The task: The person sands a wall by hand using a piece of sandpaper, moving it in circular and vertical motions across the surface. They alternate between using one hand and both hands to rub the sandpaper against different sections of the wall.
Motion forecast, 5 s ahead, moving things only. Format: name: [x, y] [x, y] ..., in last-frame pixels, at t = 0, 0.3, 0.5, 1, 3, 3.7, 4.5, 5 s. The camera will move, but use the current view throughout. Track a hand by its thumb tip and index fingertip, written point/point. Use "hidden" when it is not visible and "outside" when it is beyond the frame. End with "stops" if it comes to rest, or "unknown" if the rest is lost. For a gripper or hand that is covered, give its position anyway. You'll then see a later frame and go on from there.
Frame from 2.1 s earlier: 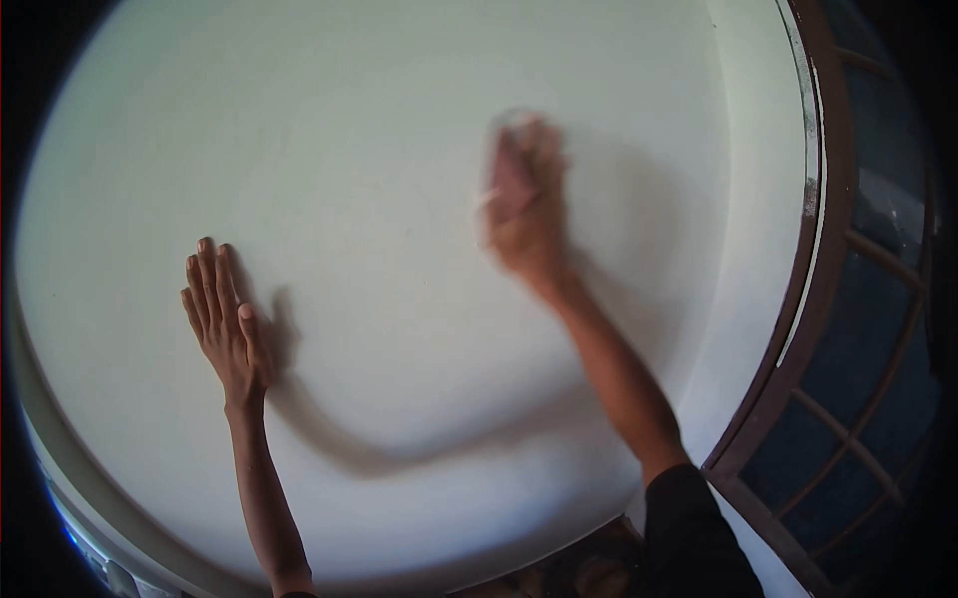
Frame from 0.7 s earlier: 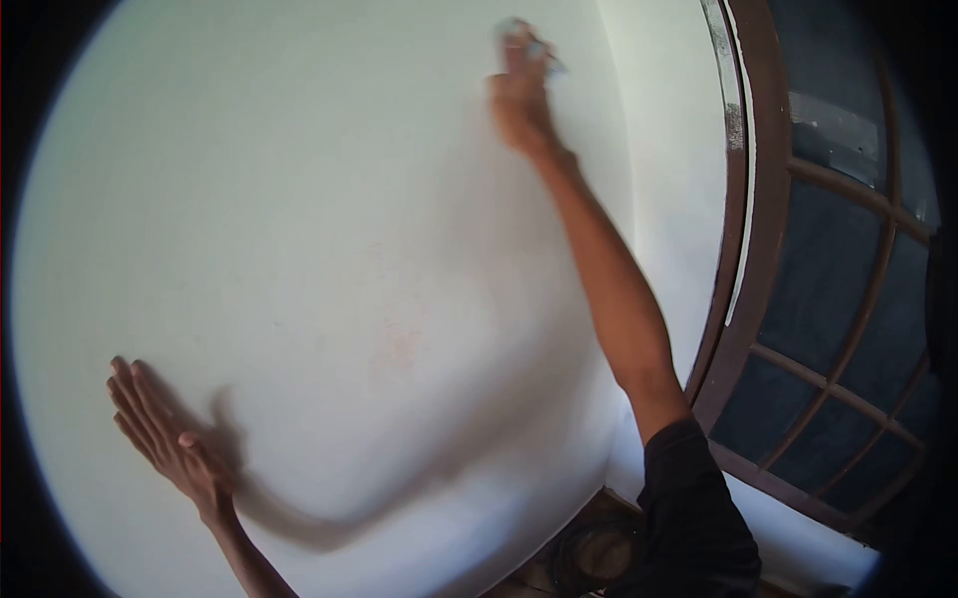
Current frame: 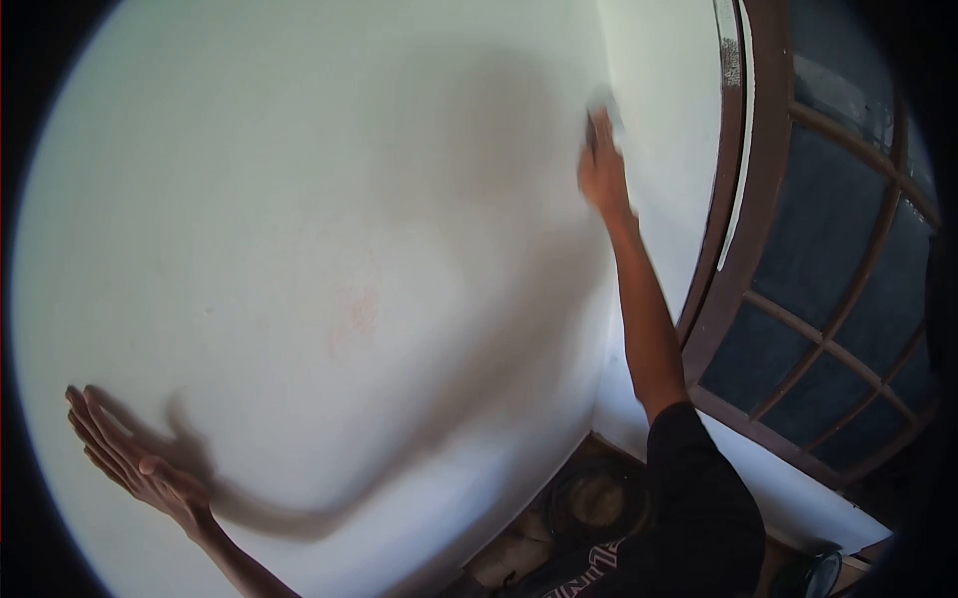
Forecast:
reddish-brown folded sandpaper with printed backing: [596, 123] [593, 147] [603, 196] [612, 225] hidden [586, 292] [496, 292] [412, 348]
left hand: [159, 464]/[86, 387] [163, 469]/[85, 389] [167, 466]/[89, 388] [166, 470]/[90, 390] [79, 425]/[72, 423] [141, 474]/[91, 399] [218, 524]/[133, 435] [217, 512]/[142, 437]
right hand: [583, 146]/[596, 111] [580, 156]/[591, 143] [586, 218]/[599, 191] [597, 222]/[598, 208] [581, 273]/[599, 245] [569, 312]/[587, 292] [473, 339]/[495, 292] [424, 385]/[422, 336]

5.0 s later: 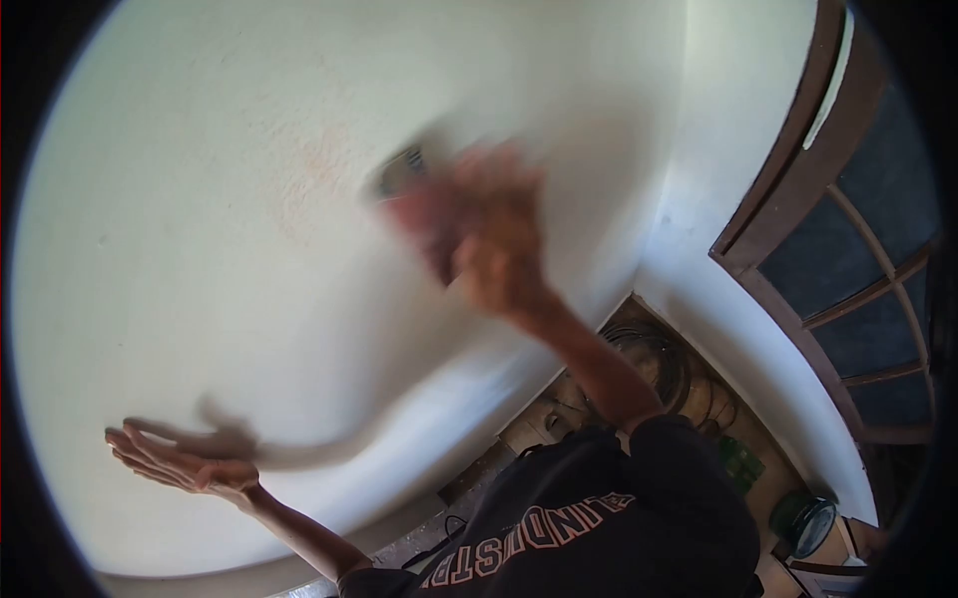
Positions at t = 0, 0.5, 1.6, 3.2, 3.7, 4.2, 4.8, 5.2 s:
reddish-brown folded sandpaper with printed backing: [421, 206] [548, 189] [428, 281] [597, 260] [603, 242] [585, 191] [544, 241] [495, 260]
left hand: [203, 483]/[119, 418] [262, 473]/[204, 419] [271, 487]/[200, 419] [366, 344]/[370, 266] [489, 289]/[428, 263] [278, 412]/[211, 421] [272, 428]/[210, 415] [261, 438]/[202, 423]
right hand: [440, 258]/[434, 189] [441, 308]/[462, 219] [431, 235]/[452, 218] [625, 231]/[627, 231] [632, 202]/[632, 201] [597, 147]/[604, 136] [561, 197]/[568, 191] [506, 244]/[510, 241]

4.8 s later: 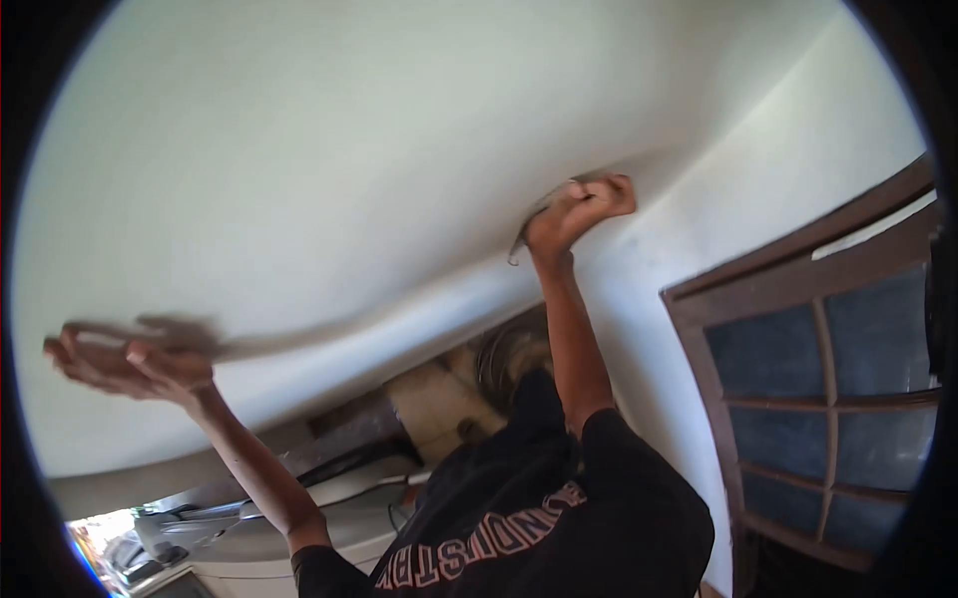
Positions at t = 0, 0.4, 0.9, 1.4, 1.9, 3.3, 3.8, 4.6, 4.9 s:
reddish-brown folded sandpaper with printed backing: [539, 214] [479, 211] [534, 167] [541, 141] [451, 223] [442, 299] [445, 296] [458, 305] [470, 309]
left hand: [135, 353]/[71, 315] [119, 366]/[59, 328] [120, 365]/[65, 320] [122, 377]/[65, 320] [130, 379]/[63, 320] [175, 404]/[84, 327] [144, 368]/[104, 309] [143, 345]/[108, 318] [155, 365]/[86, 334]
right hand: [581, 176]/[592, 174] [500, 198]/[507, 198] [500, 128]/[591, 87] [414, 214]/[476, 149] [436, 267]/[446, 229] [424, 323]/[436, 302] [422, 312]/[439, 302] [445, 305]/[452, 297] [445, 308]/[449, 304]

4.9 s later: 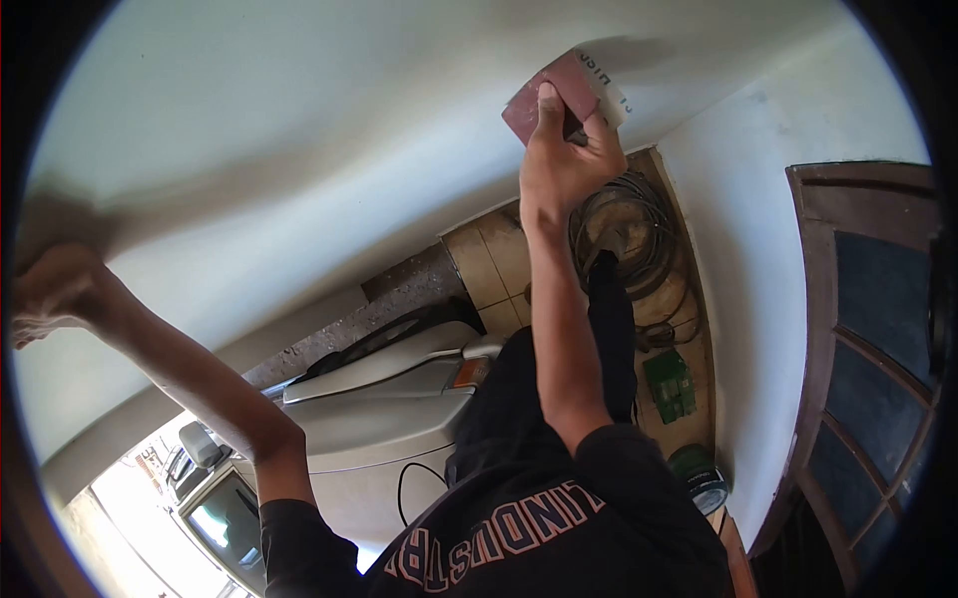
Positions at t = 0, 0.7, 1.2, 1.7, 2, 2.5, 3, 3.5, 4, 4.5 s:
reddish-brown folded sandpaper with printed backing: [566, 99] [508, 114] [508, 109] [546, 84] [510, 113] [610, 63] [598, 42] outside [443, 115] outside
right hand: [519, 94]/[526, 88] [505, 100]/[509, 83] [516, 92]/[520, 77] [539, 71]/[536, 62] [504, 103]/[509, 87] [569, 75]/[601, 46] [532, 79]/[576, 25] [460, 98]/[449, 61] [413, 146]/[382, 144] [428, 28]/outside

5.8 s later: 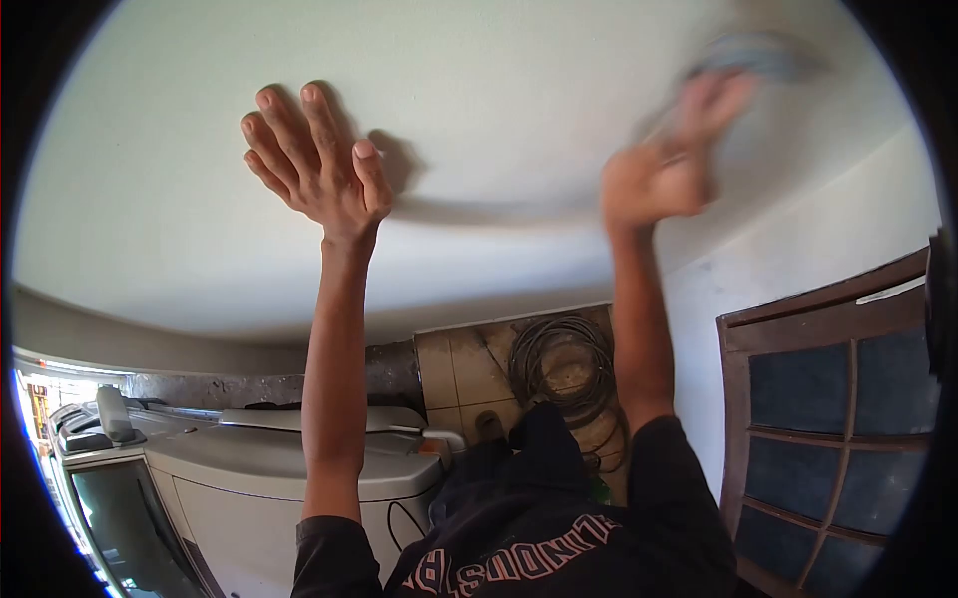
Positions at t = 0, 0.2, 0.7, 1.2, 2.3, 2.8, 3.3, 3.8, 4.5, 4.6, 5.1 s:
reddish-brown folded sandpaper with printed backing: [737, 72] [555, 153] [552, 169] outside outside hidden hidden hidden hidden hidden hidden
right hand: [608, 127]/[622, 91] [539, 184]/[521, 155] [543, 194]/[534, 165] [579, 63]/[547, 19] outside unknown

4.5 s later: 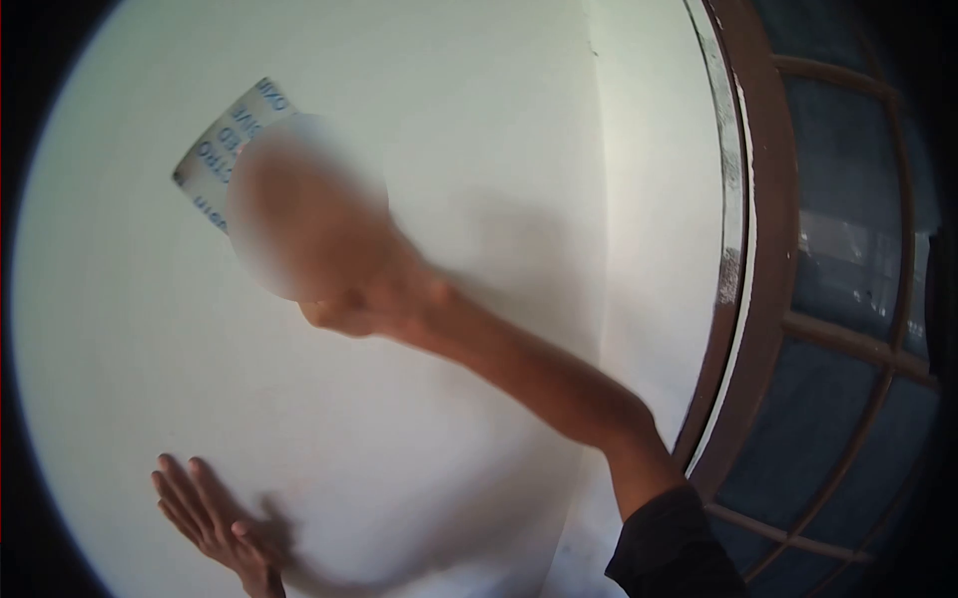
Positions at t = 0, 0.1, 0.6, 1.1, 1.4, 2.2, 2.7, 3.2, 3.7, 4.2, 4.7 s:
reddish-brown folded sandpaper with printed backing: [232, 152] [341, 94] [392, 8] [576, 309] [580, 294] [544, 404] [533, 412] [538, 390] [573, 430] [565, 430] [579, 421]
left hand: [241, 521]/[186, 458] [235, 522]/[182, 460] [234, 523]/[178, 459] [237, 529]/[178, 456] [243, 534]/[179, 458] [245, 521]/[179, 457] [247, 515]/[180, 459] [249, 521]/[179, 457] [260, 520]/[180, 456] [251, 515]/[185, 460] [256, 507]/[190, 462]
right hand: [328, 215]/[307, 152] [398, 170]/[377, 117] [419, 27]/outside [561, 341]/[583, 304] [566, 326]/[585, 283] [566, 396]/[566, 363] [502, 441]/[551, 385] [521, 409]/[554, 361] [538, 418]/[572, 375] [546, 438]/[567, 416] [556, 442]/[577, 412]

